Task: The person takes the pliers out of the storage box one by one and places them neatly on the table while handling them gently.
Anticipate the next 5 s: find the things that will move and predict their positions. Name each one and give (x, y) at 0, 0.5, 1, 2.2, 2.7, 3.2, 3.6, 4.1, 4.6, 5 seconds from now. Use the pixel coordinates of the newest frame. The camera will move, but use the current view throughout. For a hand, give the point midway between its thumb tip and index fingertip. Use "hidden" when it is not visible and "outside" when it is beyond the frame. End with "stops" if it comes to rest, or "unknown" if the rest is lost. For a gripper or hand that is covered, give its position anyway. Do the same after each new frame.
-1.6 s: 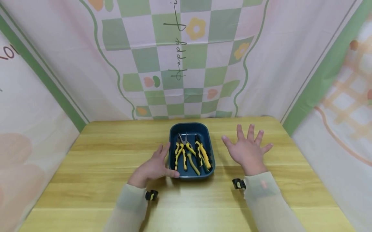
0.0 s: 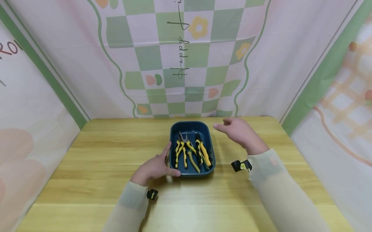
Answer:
right hand: (227, 122) (216, 126) (208, 130) (198, 137) (197, 137) (196, 138) (198, 140) (203, 141) (203, 144) (203, 145)

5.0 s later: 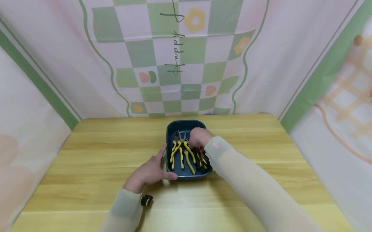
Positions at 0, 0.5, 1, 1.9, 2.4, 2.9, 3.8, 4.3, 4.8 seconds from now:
black and orange-yellow combination pliers: (199, 151) (198, 151) (197, 151) (197, 151) (200, 148) (203, 144) (235, 140) (254, 139) (266, 145)
right hand: (200, 145) (200, 145) (200, 147) (199, 147) (202, 144) (208, 138) (243, 136) (261, 136) (272, 142)

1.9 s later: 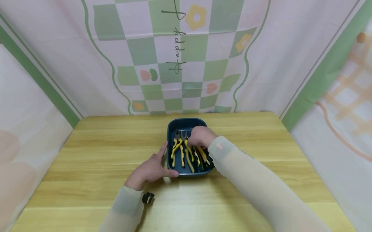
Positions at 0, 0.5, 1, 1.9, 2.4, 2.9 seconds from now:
black and orange-yellow combination pliers: (198, 149) (200, 146) (204, 141) (236, 138) (255, 137) (267, 143)
right hand: (200, 145) (203, 142) (209, 136) (244, 134) (262, 134) (273, 140)

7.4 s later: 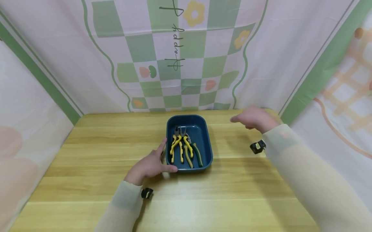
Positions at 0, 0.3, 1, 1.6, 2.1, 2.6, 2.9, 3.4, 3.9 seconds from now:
right hand: (244, 123) (224, 119) (201, 117) (192, 131) (190, 134) (189, 136) (189, 136) (187, 137) (183, 138)

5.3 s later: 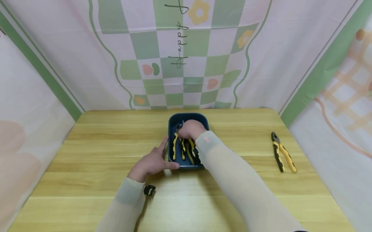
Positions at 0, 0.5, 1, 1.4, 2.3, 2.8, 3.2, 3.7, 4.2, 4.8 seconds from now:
yellow and black needle-nose pliers: (186, 137) (187, 134) (194, 130) (201, 126) (214, 130) (221, 136) (225, 141) (233, 143) (241, 145) (250, 147)
right hand: (190, 137) (192, 134) (200, 129) (207, 125) (220, 130) (227, 134) (232, 141) (239, 144) (248, 148) (255, 150)

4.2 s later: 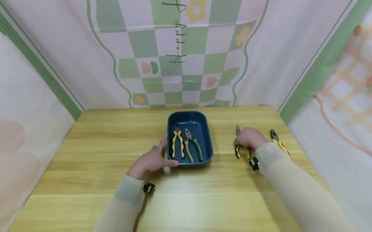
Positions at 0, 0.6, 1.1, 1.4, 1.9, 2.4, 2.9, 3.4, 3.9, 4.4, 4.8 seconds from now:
yellow and black needle-nose pliers: (240, 142) (249, 145) (258, 147) (261, 147) (263, 148) stops
right hand: (247, 145) (254, 147) (263, 149) (267, 149) (270, 150) (270, 151) (271, 151) (271, 152) (268, 143) (240, 124) (215, 126)

